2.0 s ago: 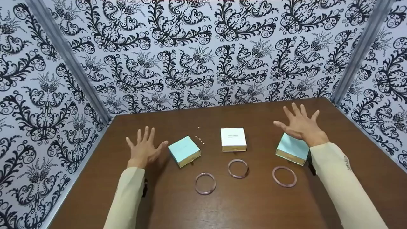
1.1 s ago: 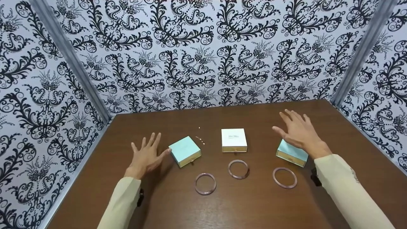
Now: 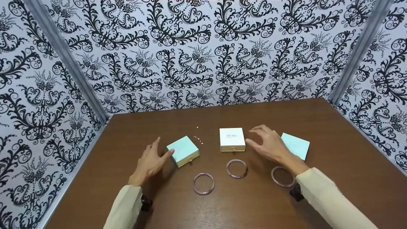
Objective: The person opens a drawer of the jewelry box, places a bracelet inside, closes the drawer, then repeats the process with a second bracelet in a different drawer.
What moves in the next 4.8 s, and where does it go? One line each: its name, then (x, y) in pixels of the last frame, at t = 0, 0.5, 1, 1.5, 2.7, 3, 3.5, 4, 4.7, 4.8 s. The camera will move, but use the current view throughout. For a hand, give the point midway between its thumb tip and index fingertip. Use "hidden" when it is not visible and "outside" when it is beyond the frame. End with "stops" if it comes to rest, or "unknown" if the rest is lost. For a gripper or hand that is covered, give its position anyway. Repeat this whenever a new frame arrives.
left hand: (167, 145) (166, 146) (167, 144) (173, 145) (177, 148) stops
right hand: (249, 138) (236, 142) (226, 148) (214, 155) (199, 162) (196, 162) (193, 162) stops

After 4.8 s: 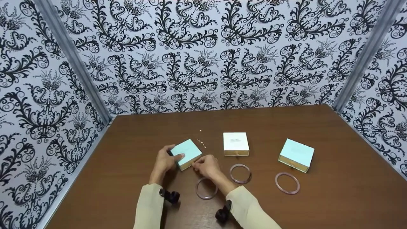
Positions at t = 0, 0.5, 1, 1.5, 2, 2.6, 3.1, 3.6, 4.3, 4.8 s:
right hand: (194, 167) (195, 168) (196, 169) (196, 170) (198, 172) (200, 175) (200, 177) (201, 178) (204, 181) (207, 182)

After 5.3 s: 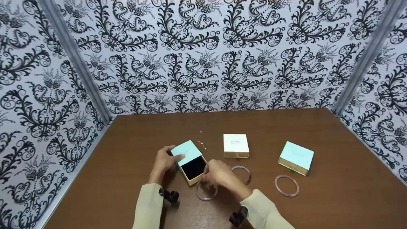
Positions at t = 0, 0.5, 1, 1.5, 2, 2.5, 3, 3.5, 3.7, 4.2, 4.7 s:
translucent purple bangle bracelet: (207, 190) (207, 190) (207, 190) (207, 190) (209, 190) (211, 189) (213, 189) (213, 183) (212, 179) (206, 174) (202, 171)
right hand: (203, 181) (208, 176) (213, 180) (213, 186) (219, 188) (221, 185) (221, 184) (221, 180) (222, 176) (216, 172) (213, 170)

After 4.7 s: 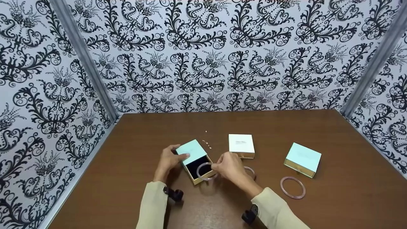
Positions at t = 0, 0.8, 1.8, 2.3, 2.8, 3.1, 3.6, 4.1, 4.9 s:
translucent purple bangle bracelet: (207, 171) (202, 168) (199, 166) stops
right hand: (218, 170) (214, 167) (211, 165) (209, 164) (207, 164) (206, 164) (206, 163) (210, 165) (208, 179)

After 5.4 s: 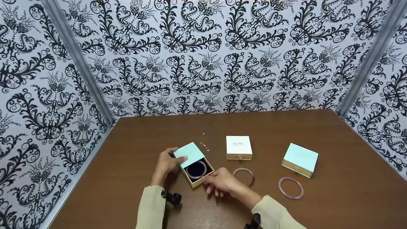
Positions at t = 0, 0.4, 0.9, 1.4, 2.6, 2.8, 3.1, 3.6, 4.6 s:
right hand: (204, 184) (204, 186) (204, 185) (203, 183) (199, 179) (198, 176) (198, 176) (197, 174) (195, 171)

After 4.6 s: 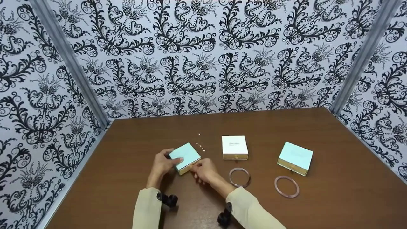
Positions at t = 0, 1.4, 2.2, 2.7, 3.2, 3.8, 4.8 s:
left hand: (179, 156) (179, 156) (183, 159) (194, 150) (209, 141) (221, 140) (227, 147)
right hand: (191, 172) (191, 173) (207, 165) (219, 154) (231, 143) (245, 138) (242, 152)

